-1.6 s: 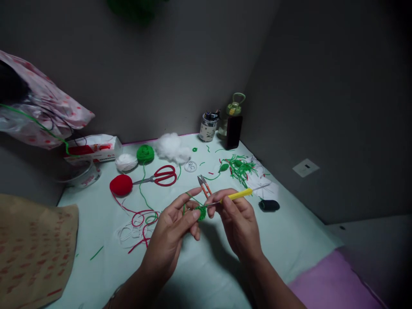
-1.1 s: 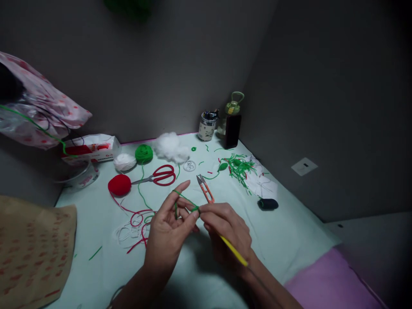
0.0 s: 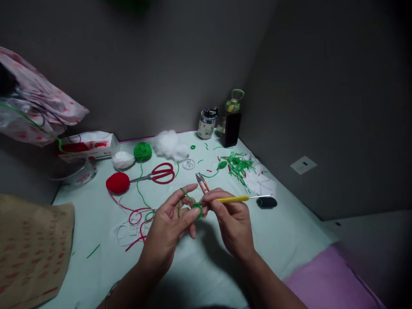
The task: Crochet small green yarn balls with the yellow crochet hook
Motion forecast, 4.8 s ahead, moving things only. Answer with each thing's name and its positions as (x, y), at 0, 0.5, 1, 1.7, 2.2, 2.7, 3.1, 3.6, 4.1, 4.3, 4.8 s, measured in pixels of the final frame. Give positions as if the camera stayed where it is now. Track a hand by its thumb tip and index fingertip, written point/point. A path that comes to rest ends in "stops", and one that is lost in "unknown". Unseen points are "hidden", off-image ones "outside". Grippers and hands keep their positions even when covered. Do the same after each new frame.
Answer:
yellow crochet hook: (232, 199) (234, 205) (231, 190) (245, 214) (233, 189) (245, 212) (237, 226) (230, 225) (233, 191) (238, 197) (242, 217)
left hand: (203, 207)/(195, 185) (202, 203)/(198, 187) (199, 201)/(199, 187) (195, 200)/(196, 186) (195, 200)/(197, 188) (198, 204)/(194, 188) (198, 204)/(198, 186) (198, 203)/(198, 188) (201, 204)/(200, 188) (198, 204)/(196, 187) (198, 203)/(199, 187)
right hand: (210, 202)/(201, 202) (212, 201)/(204, 200) (217, 191)/(209, 196) (221, 205)/(209, 205) (222, 190)/(213, 197) (217, 209)/(205, 210) (211, 213)/(200, 208) (209, 210)/(198, 203) (219, 193)/(209, 197) (219, 199)/(208, 201) (214, 209)/(202, 206)

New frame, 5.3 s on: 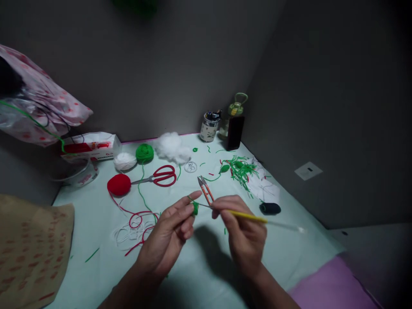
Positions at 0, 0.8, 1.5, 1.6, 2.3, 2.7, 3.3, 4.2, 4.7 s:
yellow crochet hook: (247, 216) (246, 208) (231, 249) (218, 259) (249, 210) (239, 199) (226, 253) (243, 245) (237, 215)
small green crocheted piece: (194, 209) (199, 211) (198, 213) (203, 217) (196, 209) (203, 212) (198, 215) (201, 213) (203, 216)
left hand: (200, 206)/(202, 194) (201, 209)/(199, 193) (203, 214)/(197, 191) (205, 215)/(200, 191) (201, 206)/(201, 193) (204, 210)/(204, 193) (204, 210)/(202, 192) (205, 213)/(197, 190) (204, 214)/(205, 196)
right hand: (218, 211)/(208, 208) (224, 207)/(212, 209) (209, 226)/(196, 219) (208, 226)/(194, 219) (222, 208)/(211, 208) (223, 200)/(213, 202) (213, 224)/(199, 217) (217, 224)/(206, 222) (215, 209)/(206, 211)

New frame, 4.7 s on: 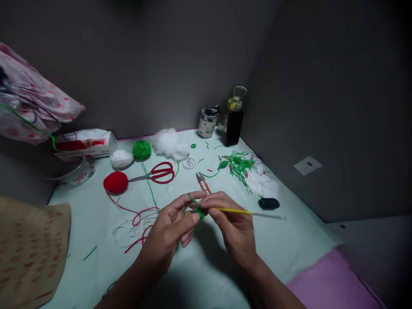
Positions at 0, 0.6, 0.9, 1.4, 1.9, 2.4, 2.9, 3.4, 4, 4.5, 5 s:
yellow crochet hook: (234, 211) (231, 203) (236, 193) (245, 226) (242, 198) (248, 212) (229, 231) (236, 195) (248, 212) (242, 203) (236, 197)
right hand: (212, 206)/(203, 208) (212, 202)/(204, 203) (222, 195)/(212, 199) (217, 216)/(205, 213) (224, 200)/(213, 202) (223, 208)/(212, 206) (209, 214)/(199, 207) (222, 196)/(211, 199) (219, 208)/(208, 206) (221, 204)/(212, 205) (220, 198)/(211, 200)

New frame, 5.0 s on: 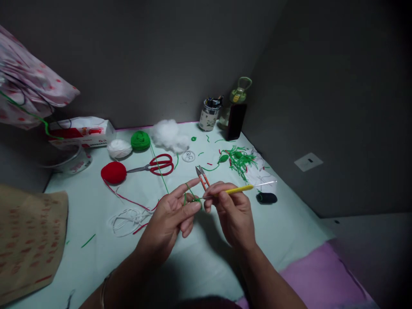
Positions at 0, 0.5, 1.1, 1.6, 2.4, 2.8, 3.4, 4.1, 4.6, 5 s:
yellow crochet hook: (237, 190) (235, 211) (245, 201) (235, 186) (233, 234) (235, 206) (234, 200) (236, 189) (226, 228) (234, 197)
left hand: (205, 201)/(201, 180) (201, 199)/(196, 178) (199, 196)/(200, 182) (199, 197)/(199, 182) (202, 202)/(196, 180) stops
right hand: (220, 191)/(212, 193) (207, 203)/(198, 196) (215, 198)/(206, 193) (222, 186)/(213, 190) (208, 213)/(195, 207) (210, 201)/(200, 198) (209, 196)/(200, 195) (220, 190)/(211, 193) (208, 211)/(195, 204) (215, 195)/(205, 197)

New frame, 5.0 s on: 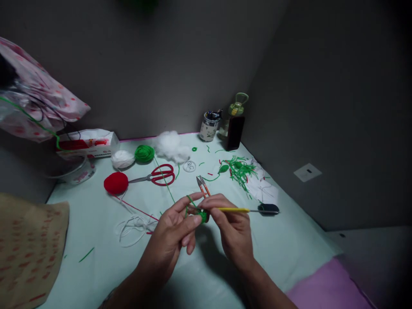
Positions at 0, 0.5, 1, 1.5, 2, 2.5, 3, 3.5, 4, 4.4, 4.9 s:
yellow crochet hook: (234, 209) (242, 201) (250, 213) (248, 220) (238, 199) (243, 245) (236, 212) (238, 209) (241, 199) (230, 248) (242, 204)
small green crocheted piece: (203, 216) (201, 215) (197, 214) (194, 213) (201, 215) (195, 213) (200, 216) (198, 214) (200, 213) (198, 217) (201, 214)
left hand: (204, 212)/(200, 192) (203, 211)/(197, 190) (202, 211)/(200, 193) (202, 210)/(200, 195) (202, 213)/(201, 196) (197, 214)/(192, 195) (202, 213)/(198, 192) (202, 210)/(199, 191) (202, 211)/(200, 194) (203, 215)/(199, 194) (203, 212)/(198, 191)
right hand: (216, 207)/(206, 208) (226, 202)/(216, 207) (224, 211)/(213, 210) (219, 214)/(209, 211) (225, 200)/(215, 204) (215, 229)/(203, 221) (215, 209)/(205, 210) (217, 207)/(208, 209) (226, 201)/(215, 206) (214, 223)/(200, 218) (223, 204)/(213, 206)

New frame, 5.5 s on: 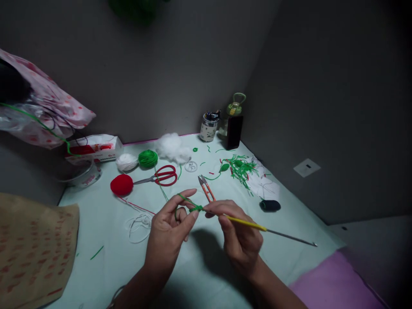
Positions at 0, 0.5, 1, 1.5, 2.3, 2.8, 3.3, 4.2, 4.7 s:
yellow crochet hook: (247, 223) (240, 220) (227, 231) (238, 196) (237, 211) (235, 206) (234, 195) (238, 193) (233, 242)
left hand: (200, 208)/(194, 191) (202, 207)/(202, 192) (204, 207)/(203, 192) (203, 209)/(202, 192) (207, 211)/(202, 189) (204, 209)/(201, 189) (203, 210)/(200, 190) (203, 210)/(202, 194) (204, 212)/(195, 192)
right hand: (222, 217)/(211, 212) (218, 213)/(206, 208) (211, 214)/(201, 209) (224, 197)/(215, 200) (213, 207)/(204, 205) (215, 203)/(206, 205) (221, 195)/(213, 200) (227, 195)/(218, 200) (212, 220)/(200, 216)

